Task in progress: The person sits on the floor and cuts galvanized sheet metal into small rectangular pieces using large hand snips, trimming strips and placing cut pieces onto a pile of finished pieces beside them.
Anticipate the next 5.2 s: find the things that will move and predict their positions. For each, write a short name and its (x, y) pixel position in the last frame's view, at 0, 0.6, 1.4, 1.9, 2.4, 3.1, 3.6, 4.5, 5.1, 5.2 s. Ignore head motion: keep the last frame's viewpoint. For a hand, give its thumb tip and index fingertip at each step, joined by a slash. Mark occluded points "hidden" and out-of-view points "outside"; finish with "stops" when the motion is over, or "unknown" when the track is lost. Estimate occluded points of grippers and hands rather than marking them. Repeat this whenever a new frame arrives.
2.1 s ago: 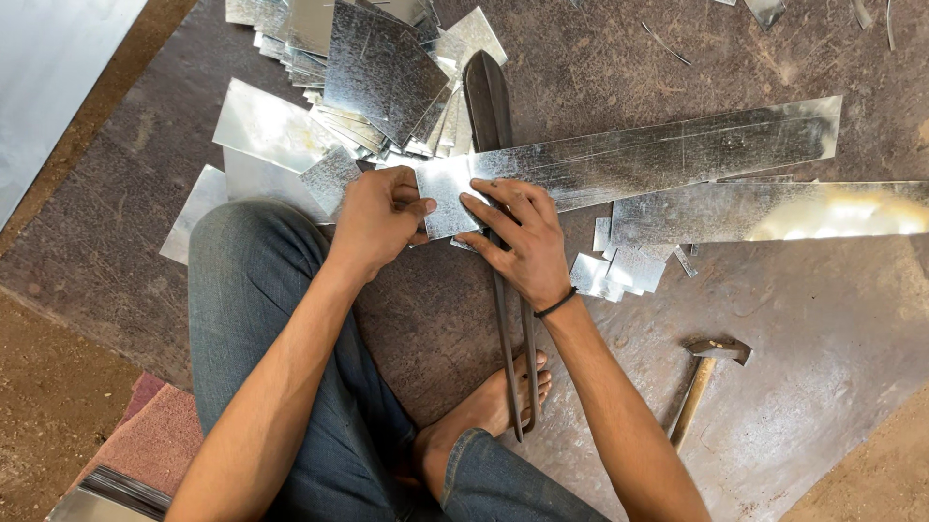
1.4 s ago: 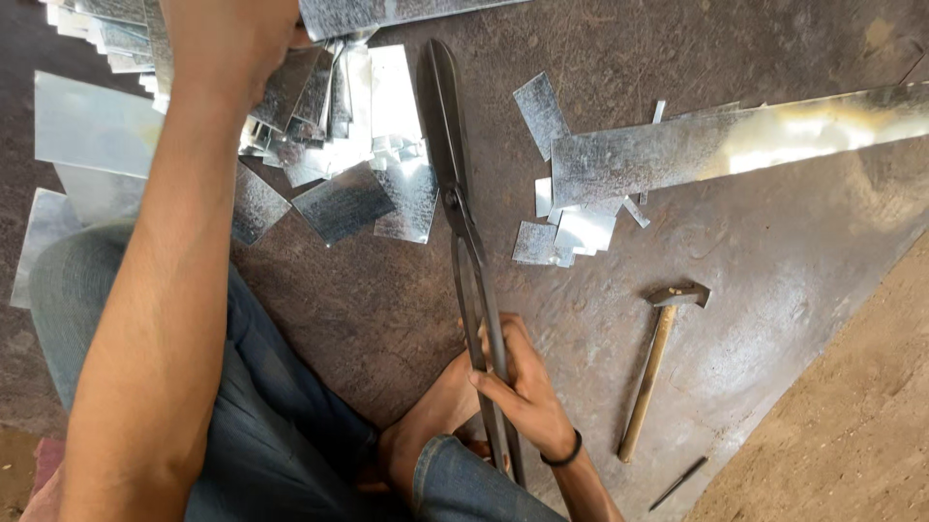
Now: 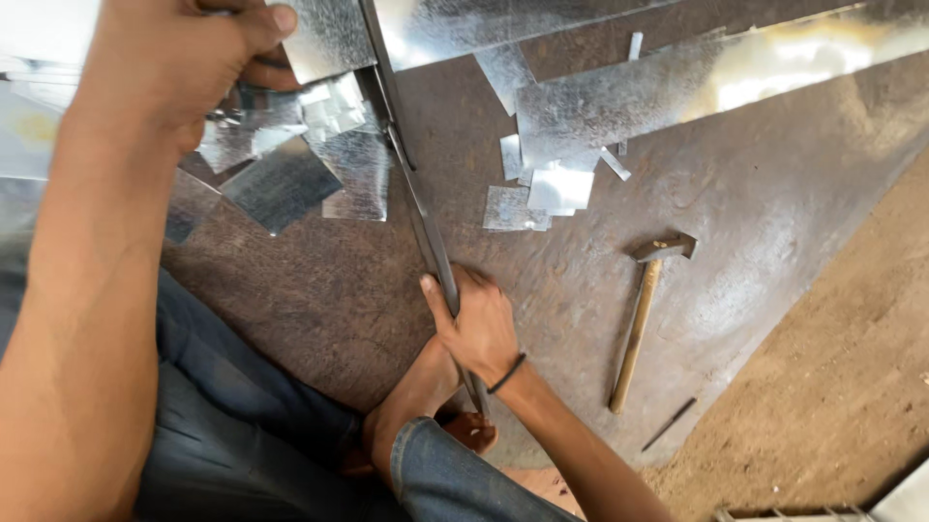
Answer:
large dark metal hand snips: (408, 181) (378, 193) (378, 193) (378, 193) (418, 201) (416, 176) (409, 164) (350, 206) stops
galvanized metal strip with scribed lines: (501, 20) outside (488, 54) (501, 59) outside outside outside outside (478, 57) (472, 58)
small rectangular metal pieces (bunch): (328, 36) outside (293, 177) (296, 172) outside outside (322, 16) outside (237, 174) (245, 191)
left hand: (282, 16)/(276, 11) outside (276, 192)/(270, 169) (285, 185)/(274, 177) outside outside/(253, 0) (286, 12)/outside outside (212, 193)/(210, 163) (230, 208)/(222, 186)
right hand: (426, 281)/(442, 288) (436, 87)/outside (333, 233)/(315, 167) (338, 223)/(329, 170) (466, 342)/(456, 319) (451, 344)/(458, 312) (445, 313)/(441, 273) (415, 68)/outside (316, 130)/(318, 104) (330, 157)/(328, 122)

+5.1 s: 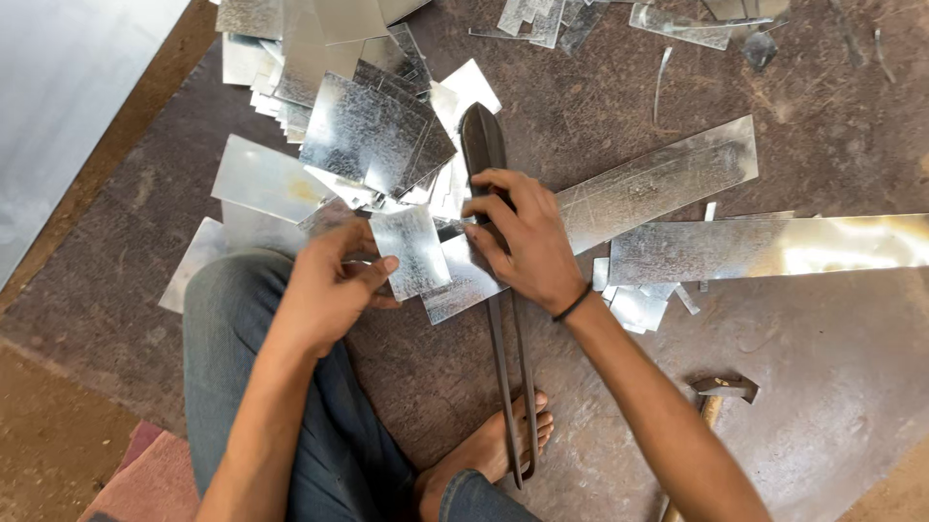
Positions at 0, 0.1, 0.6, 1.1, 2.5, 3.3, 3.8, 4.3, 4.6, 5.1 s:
large dark metal hand snips: (495, 294) (495, 294) (495, 294) (495, 294) (533, 270) (525, 278) (526, 276) (517, 285) (500, 276) (500, 276)
galvanized metal strip with scribed lines: (602, 210) (598, 210) (593, 214) (600, 207) (632, 126) (609, 132) (624, 161) (600, 178) (641, 163) (674, 174)
small rectangular metal pieces (bunch): (411, 252) (408, 264) (444, 280) (448, 266) (491, 129) (463, 136) (490, 163) (488, 178) (387, 136) (376, 133)
left hand: (393, 262)/(395, 241) (395, 274)/(393, 257) (430, 293)/(424, 268) (434, 276)/(429, 250) (464, 119)/(462, 103) (444, 138)/(450, 114) (471, 165)/(476, 153) (470, 167)/(470, 151) (340, 133)/(336, 131) (353, 143)/(345, 121)
right hand: (471, 234)/(478, 217) (476, 254)/(482, 231) (461, 319)/(467, 274) (472, 320)/(490, 281) (533, 436)/(538, 403) (545, 455)/(532, 386) (540, 444)/(533, 383) (511, 372)/(511, 378) (517, 359)/(527, 350) (564, 204)/(585, 153)

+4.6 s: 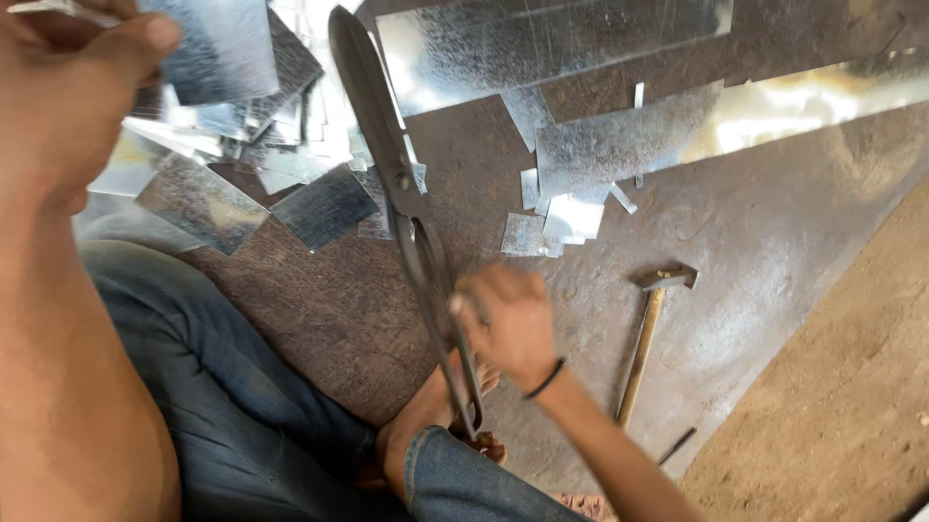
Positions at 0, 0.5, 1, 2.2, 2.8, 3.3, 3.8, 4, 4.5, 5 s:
large dark metal hand snips: (411, 218) (411, 218) (411, 218) (414, 197) (453, 214) (449, 202) (441, 204) (432, 203) (413, 208) (413, 208)
galvanized metal strip with scribed lines: (552, 41) (590, 50) (484, 132) outside outside (536, 49) (525, 80) (517, 79) (554, 25) (550, 86)
small rectangular metal pieces (bunch): (218, 48) (168, 39) (305, 220) (284, 40) (331, 8) (382, 72) (388, 96) (389, 92) (103, 24) (250, 141)
left hand: (142, 52)/(137, 50) (136, 60)/(111, 27) (283, 235)/(265, 228) (256, 67)/(240, 26) outside (351, 56)/(340, 80) (355, 70)/(357, 81) (350, 71)/(346, 78) (57, 45)/outside (219, 162)/(206, 126)
right hand: (451, 295)/(461, 283) (473, 108)/(488, 38) (385, 232)/(387, 175) (433, 338)/(452, 303) (480, 381)/(485, 356) (478, 367)/(485, 347) (465, 324)/(459, 323) (456, 318)/(467, 323) (441, 124)/(464, 10) (409, 86)/(429, 69)

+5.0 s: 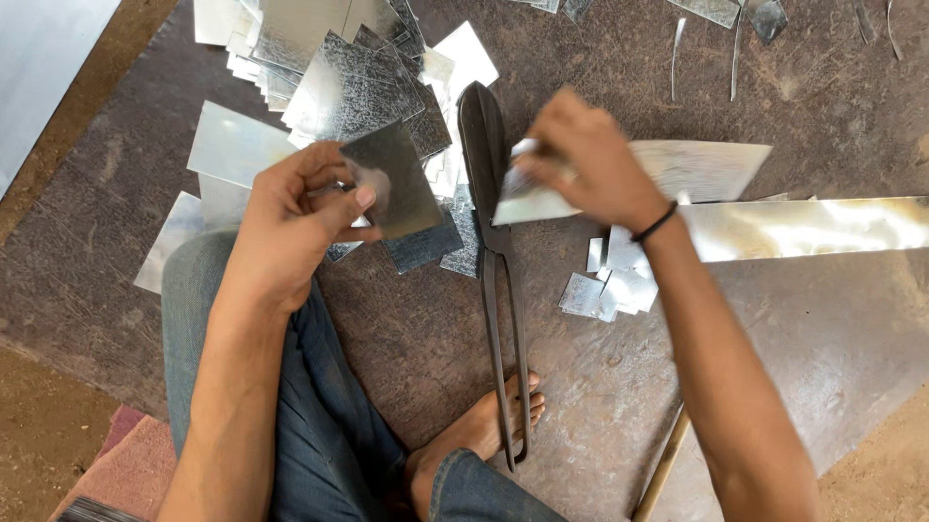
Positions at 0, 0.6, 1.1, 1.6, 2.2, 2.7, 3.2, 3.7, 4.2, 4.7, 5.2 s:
large dark metal hand snips: (493, 249) (493, 249) (493, 249) (516, 291) (516, 263) (510, 249) (482, 251) (490, 244) stops
galvanized metal strip with scribed lines: (636, 177) (563, 194) (561, 174) (555, 88) (599, 111) (603, 141) (606, 149) (627, 119) (618, 142) (524, 236) (519, 234)
small rectangular metal pieces (bunch): (392, 180) (451, 228) (443, 196) (454, 88) (485, 108) (493, 140) (448, 134) (311, 85) (381, 143) (411, 275) (429, 274)
left hand: (366, 192)/(362, 164) (431, 233)/(434, 217) (422, 207)/(417, 169) (432, 52)/(433, 63) (459, 90)/(453, 94) (467, 127)/(465, 110) (399, 119)/(406, 107) (273, 95)/(263, 71) (356, 159)/(340, 136) (394, 287)/(382, 258) (414, 282)/(417, 260)
right hand: (517, 157)/(534, 146) (466, 274)/(476, 224) (470, 315)/(506, 274) (516, 441)/(532, 423) (530, 413)/(534, 390) (527, 370)/(526, 342) (486, 363)/(516, 347) (508, 146)/(577, 66) (526, 178)/(553, 95) (492, 255)/(523, 202) (458, 317)/(456, 280)

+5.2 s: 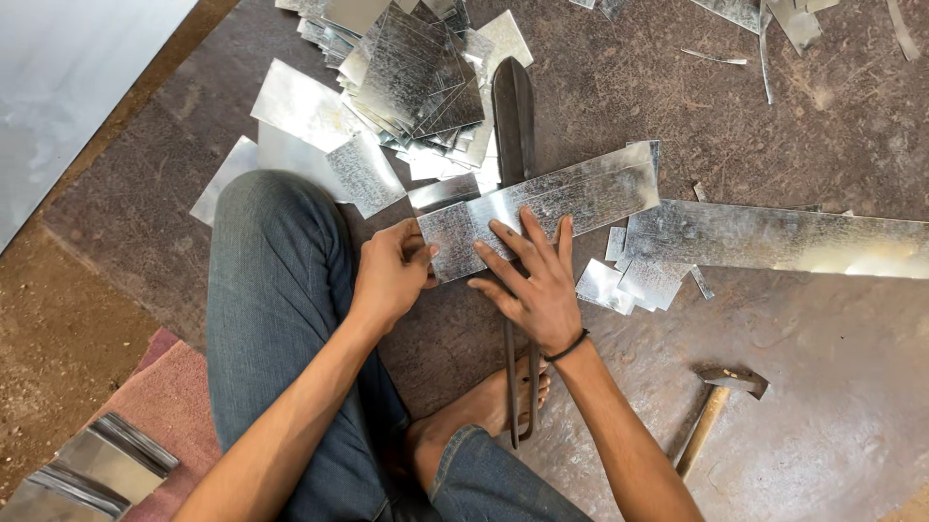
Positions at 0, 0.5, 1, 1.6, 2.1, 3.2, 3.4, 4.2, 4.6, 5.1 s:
large dark metal hand snips: (515, 239) (515, 239) (510, 219) (541, 242) (526, 237) (517, 219) (517, 219) (538, 238) (547, 225) (546, 225)
galvanized metal strip with scribed lines: (540, 209) (541, 214) (583, 44) (619, 117) (609, 141) (718, 133) (699, 156) (515, 19) (591, 92) (594, 118)
small rectangular metal pieces (bunch): (451, 242) (451, 243) (484, 45) (528, 113) (516, 133) (538, 117) (554, 142) (477, 28) (522, 93) (520, 117)
left hand: (436, 247)/(441, 229) (436, 250)/(442, 233) (461, 33)/(461, 19) (509, 108)/(514, 85) (502, 117)/(508, 97) (516, 120)/(518, 106) (532, 141)/(540, 123) (445, 4)/(443, 14) (501, 86)/(498, 67) (499, 107)/(499, 87)
right hand: (474, 287)/(476, 248) (474, 278)/(475, 254) (508, 352)/(522, 323) (535, 394)/(544, 360) (518, 340)/(519, 343) (832, 148)/(853, 145) (821, 160)/(830, 151) (523, 369)/(533, 354) (536, 399)/(542, 355) (532, 338)/(525, 335)

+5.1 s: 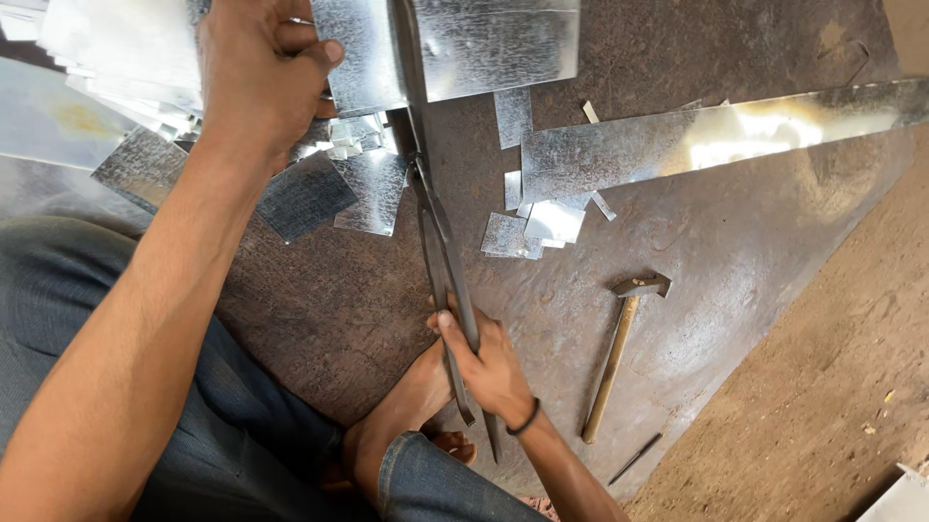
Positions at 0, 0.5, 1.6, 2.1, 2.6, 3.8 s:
large dark metal hand snips: (425, 196) (377, 185) (377, 185) (377, 185) (377, 185) (419, 193)
galvanized metal strip with scribed lines: (450, 48) (472, 13) (465, 8) (506, 48) (510, 117) outside
small rectangular metal pieces (bunch): (360, 55) outside (342, 15) (382, 67) (413, 85) outside
left hand: (326, 46)/(318, 16) outside (313, 20)/outside (367, 55)/(363, 20) (392, 98)/(385, 67) outside
right hand: (444, 313)/(438, 307) (432, 271)/(446, 254) (509, 28)/(554, 6) (602, 49)/(597, 40) (591, 114)/(587, 106) (449, 361)/(445, 311)

